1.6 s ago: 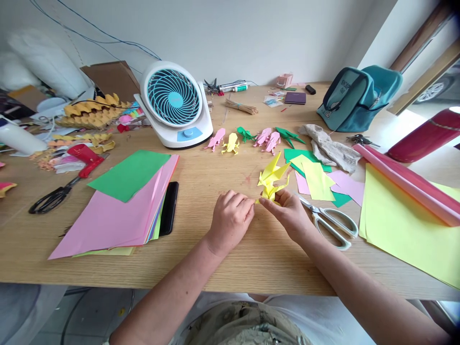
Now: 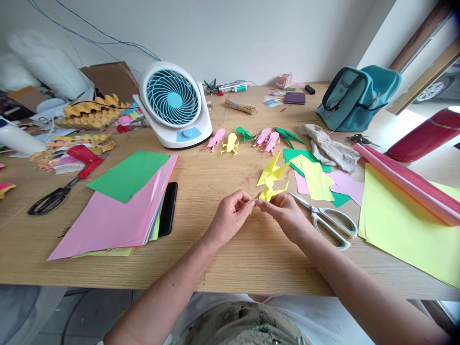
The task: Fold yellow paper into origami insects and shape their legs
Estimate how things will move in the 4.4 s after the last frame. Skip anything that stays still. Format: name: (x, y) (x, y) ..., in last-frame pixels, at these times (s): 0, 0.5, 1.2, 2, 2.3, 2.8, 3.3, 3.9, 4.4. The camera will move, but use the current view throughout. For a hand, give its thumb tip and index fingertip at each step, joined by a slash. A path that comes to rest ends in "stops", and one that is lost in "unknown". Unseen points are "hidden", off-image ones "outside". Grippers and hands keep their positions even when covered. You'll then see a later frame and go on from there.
yellow origami insect: (268, 193) (274, 191) (276, 192) stops
left hand: (255, 202)/(250, 210) (257, 201)/(253, 215) (255, 201)/(257, 207) (254, 204)/(257, 208) (253, 204)/(254, 207) (255, 202)/(249, 197) (255, 198)/(252, 201) (253, 198)/(250, 189) (253, 195)/(254, 193)
right hand: (254, 204)/(260, 211) (260, 197)/(264, 206) (261, 198)/(266, 205) (261, 200)/(262, 205) (260, 201)/(262, 207) (256, 203)/(262, 210) stops

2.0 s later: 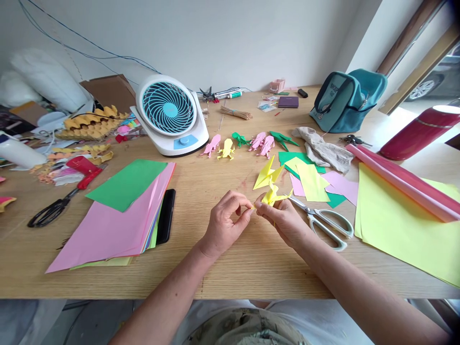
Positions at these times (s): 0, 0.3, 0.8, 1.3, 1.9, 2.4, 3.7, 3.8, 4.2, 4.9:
yellow origami insect: (271, 196) (271, 198) (269, 199) (270, 199) (268, 200) (269, 199) (251, 210) (251, 212) (252, 232) (255, 238)
left hand: (249, 208)/(252, 212) (248, 208)/(249, 212) (250, 207)/(244, 201) (250, 203)/(248, 205) (248, 202)/(244, 194) (248, 200)/(249, 197) (238, 207)/(236, 214) (240, 206)/(236, 215) (246, 226)/(239, 217) (244, 224)/(244, 222)
right hand: (255, 205)/(257, 209) (254, 205)/(257, 211) (251, 207)/(258, 213) (250, 207)/(256, 213) (248, 207)/(257, 214) (249, 207)/(255, 212) (256, 217)/(247, 213) (258, 220)/(245, 214) (269, 226)/(245, 217) (271, 220)/(260, 221)

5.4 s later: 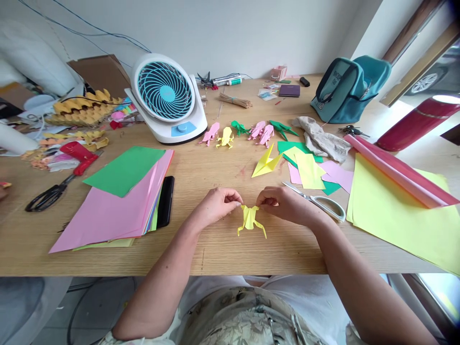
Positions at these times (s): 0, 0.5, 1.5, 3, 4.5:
yellow origami insect: (249, 217) (249, 205) (241, 189) (248, 204) (244, 196)
left hand: (240, 206)/(242, 207) (239, 207)/(239, 203) (249, 197)/(247, 192) (241, 207)/(243, 206) (240, 194)/(231, 184)
right hand: (266, 207)/(259, 210) (263, 208)/(259, 210) (251, 203)/(253, 208) (260, 205)/(257, 205) (265, 206)/(257, 205)

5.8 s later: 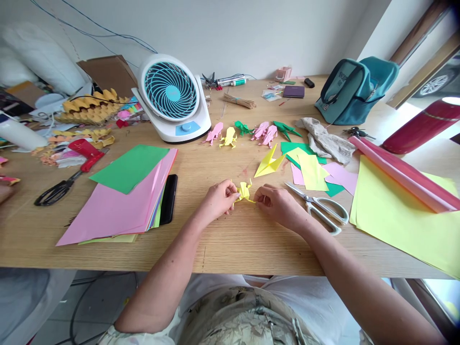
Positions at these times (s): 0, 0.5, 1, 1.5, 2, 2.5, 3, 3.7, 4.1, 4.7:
yellow origami insect: (244, 192) (242, 190) (242, 191) (242, 191) (242, 191) (242, 191) (240, 194) (239, 199) (238, 195) (236, 201)
left hand: (239, 195)/(237, 195) (233, 190)/(232, 194) (237, 207)/(231, 202) (236, 208)/(231, 205) (228, 195)/(229, 201) (223, 187)/(227, 189) (232, 189)/(231, 194) (249, 194)/(247, 188) (245, 191)/(245, 189) (248, 191)/(243, 191)
right hand: (262, 203)/(257, 205) (262, 203)/(258, 202) (262, 196)/(259, 198) (255, 200)/(254, 201) (261, 195)/(258, 198) (257, 182)/(253, 180) (250, 184)/(249, 186) (247, 182)/(251, 185) (245, 183)/(249, 182) (249, 184)/(242, 186)

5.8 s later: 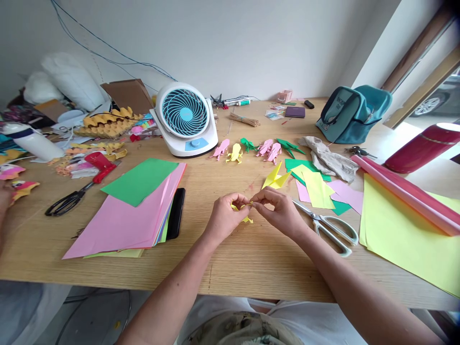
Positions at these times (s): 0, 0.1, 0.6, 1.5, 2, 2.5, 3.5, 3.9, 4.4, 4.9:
yellow origami insect: (243, 214) (244, 214) (246, 212) (252, 207) (261, 209) (260, 213) (261, 204) (260, 203) (258, 206) (261, 203)
left hand: (250, 206)/(249, 207) (250, 207)/(249, 208) (253, 206)/(245, 198) (256, 207)/(246, 194) (251, 197)/(248, 196) (256, 201)/(250, 204) (247, 201)/(252, 201) (249, 201)/(249, 206) stops
right hand: (255, 204)/(252, 206) (255, 204)/(253, 207) (257, 202)/(260, 209) (259, 194)/(259, 196) (257, 198)/(258, 200) (253, 202)/(256, 204) (251, 206)/(256, 199) (252, 205)/(254, 199) (251, 210)/(252, 203) (255, 206)/(254, 202)

